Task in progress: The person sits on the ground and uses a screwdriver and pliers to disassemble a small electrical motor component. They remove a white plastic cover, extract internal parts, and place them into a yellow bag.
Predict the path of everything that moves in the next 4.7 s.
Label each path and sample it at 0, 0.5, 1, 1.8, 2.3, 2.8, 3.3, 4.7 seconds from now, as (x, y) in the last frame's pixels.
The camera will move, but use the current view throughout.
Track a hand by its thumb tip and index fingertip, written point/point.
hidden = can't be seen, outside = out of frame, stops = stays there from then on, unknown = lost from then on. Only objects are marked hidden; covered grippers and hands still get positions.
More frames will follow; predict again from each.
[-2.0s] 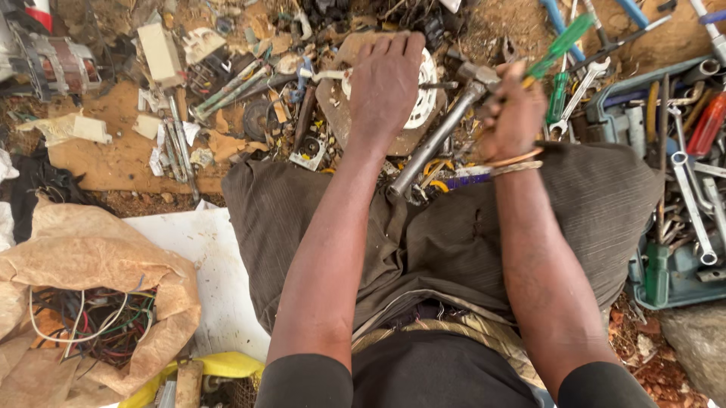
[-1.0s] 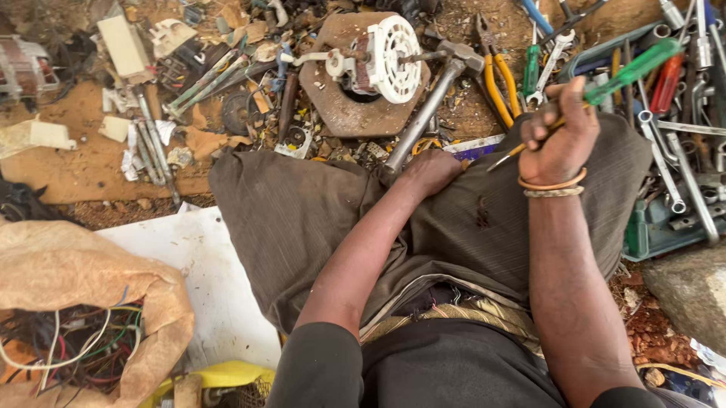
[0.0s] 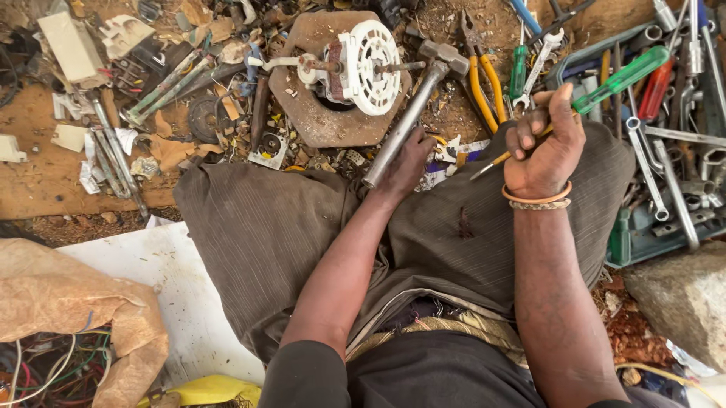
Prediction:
green-handled screwdriver with yellow shaft: (574, 110) (572, 111) (565, 101) (524, 106) (561, 82) (493, 101) (487, 101) (485, 92)
left hand: (428, 143)/(430, 153) (435, 135)/(439, 139) (310, 225)/(314, 220) (353, 347)/(352, 343) (339, 193)/(336, 181) (384, 97)/(371, 71) stops
right hand: (575, 92)/(545, 104) (570, 95)/(541, 105) (576, 84)/(536, 96) (548, 81)/(525, 86) (573, 74)/(589, 61) (512, 96)/(560, 93) (507, 96)/(546, 96) (523, 100)/(536, 105)

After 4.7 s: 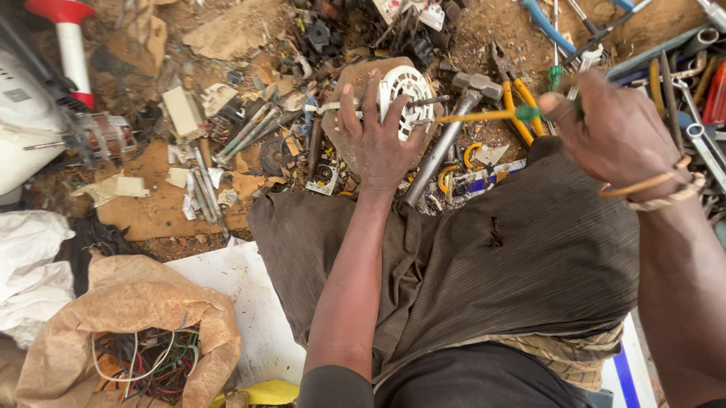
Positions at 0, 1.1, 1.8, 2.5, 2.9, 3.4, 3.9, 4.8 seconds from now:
green-handled screwdriver with yellow shaft: (513, 113) (506, 98) (509, 104) (503, 103) (545, 94) (515, 54) (502, 56) (505, 64)
round white plastic cover: (406, 99) (405, 98) (405, 98) (403, 99) (402, 98) (408, 111) stops
left hand: (424, 124)/(405, 102) (423, 128)/(402, 100) (423, 125)/(403, 103) (410, 132)/(412, 121) (410, 126)/(406, 124) (395, 71)/(417, 66) (396, 76)/(420, 78) (402, 65)/(413, 60)
right hand: (551, 118)/(568, 121) (472, 105)/(498, 79) (469, 108)/(499, 74) (465, 105)/(497, 72) (517, 87)/(543, 74) (487, 45)/(528, 32) (474, 53)/(524, 34) (474, 60)/(492, 46)

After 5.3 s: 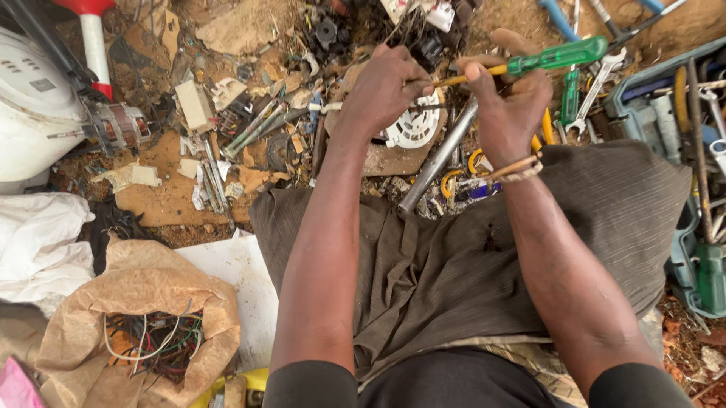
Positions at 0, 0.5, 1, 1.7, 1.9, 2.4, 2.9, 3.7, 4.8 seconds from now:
green-handled screwdriver with yellow shaft: (508, 68) (510, 74) (511, 65) (516, 65) (511, 59) (513, 65) (513, 64) (552, 60) (525, 91)
round white plastic cover: (413, 117) (413, 111) (417, 108) (417, 111) (418, 111) (415, 112) (413, 114) (416, 116) (432, 91)
left hand: (434, 90)/(429, 85) (408, 63)/(419, 59) (409, 65)/(420, 59) (414, 63)/(421, 58) (415, 63)/(421, 58) (410, 64)/(425, 59) (404, 85)/(417, 74) (408, 83)/(407, 86) outside
right hand: (482, 56)/(512, 24) (633, 22)/(578, 63) (555, 58)/(580, 46) (539, 62)/(558, 53) (535, 50)/(553, 41) (489, 72)/(521, 39) (480, 63)/(509, 36) (514, 58)/(548, 31) (490, 87)/(506, 78)

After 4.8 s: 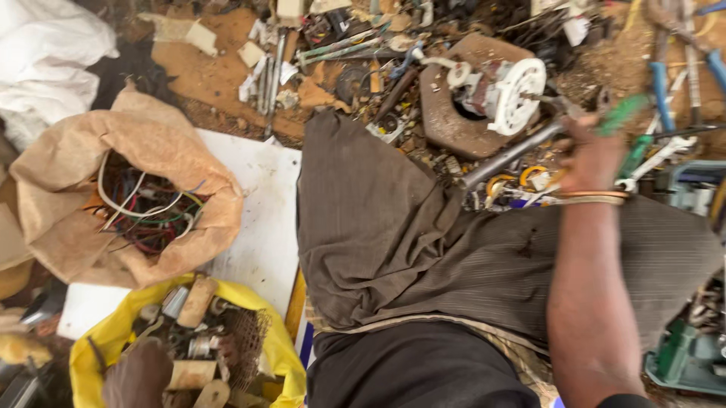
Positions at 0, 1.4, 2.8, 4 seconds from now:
green-handled screwdriver with yellow shaft: (601, 134) (550, 124) hidden (533, 188)
left hand: (161, 343)/(157, 345) (505, 121)/(497, 114) (466, 125)/(458, 90) (483, 89)/(494, 90)
right hand: (574, 116)/(590, 115) (541, 115)/(547, 107) unknown

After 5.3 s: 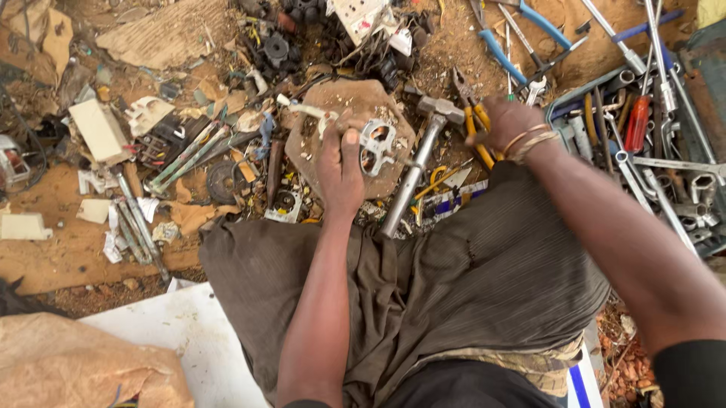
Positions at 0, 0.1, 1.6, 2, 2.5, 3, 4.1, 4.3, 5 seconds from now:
small electric motor: (370, 145) (370, 146) (372, 145) (364, 144) (364, 144) (364, 144) (360, 127) (356, 143) (360, 141)
flat metal chisel: hidden hidden (521, 90) (534, 120) (510, 120) (518, 118) (526, 71) (530, 55) (489, 91)
left hand: (352, 132)/(362, 124) (352, 136)/(361, 123) (354, 132)/(346, 115) (299, 116)/(299, 108) outside/(140, 404) outside (377, 138)/(376, 116) (368, 145)/(370, 125) (392, 148)/(342, 113)
right hand: (470, 141)/(488, 109) (465, 149)/(483, 110) (542, 80)/(549, 72) (545, 93)/(526, 98) (517, 94)/(513, 97) (523, 91)/(518, 96) (519, 88)/(518, 80) (517, 86)/(519, 65) (495, 108)/(485, 96)

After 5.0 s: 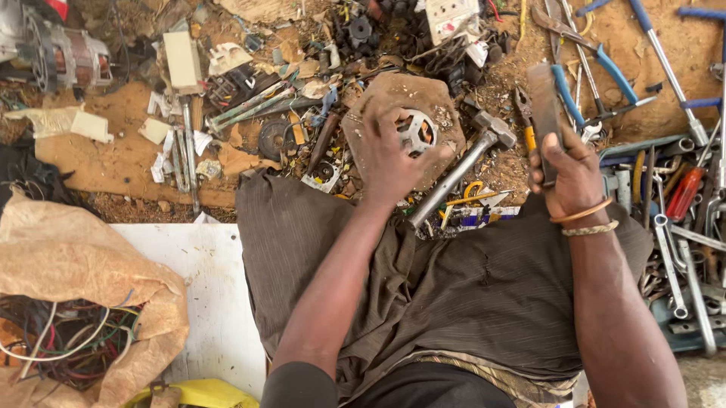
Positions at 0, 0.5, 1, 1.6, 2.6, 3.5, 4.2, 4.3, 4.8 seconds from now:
small electric motor: (413, 133) (398, 134) (407, 131) (406, 131) (406, 126) (401, 132) stops
yellow-handled pliers: (528, 125) (528, 125) (528, 125) (528, 125) (528, 125) (534, 129) (605, 134) (561, 167) (463, 239)
flat metal chisel: (546, 122) (477, 152) (428, 156) (513, 120) (423, 151) (507, 103) stops
left hand: (438, 150)/(402, 105) (431, 164)/(370, 104) (423, 165)/(375, 104) (430, 164)/(376, 105) (421, 159)/(377, 99) (403, 139)/(400, 128) (401, 143)/(402, 126) (403, 139)/(403, 123) (395, 134)/(403, 126)
right hand: (548, 138)/(541, 126) (478, 179)/(475, 161) (434, 172)/(440, 137) (481, 157)/(515, 131) (431, 171)/(436, 156) (531, 152)/(552, 125) (589, 142)/(601, 124) (557, 166)/(558, 145) (477, 229)/(453, 204)

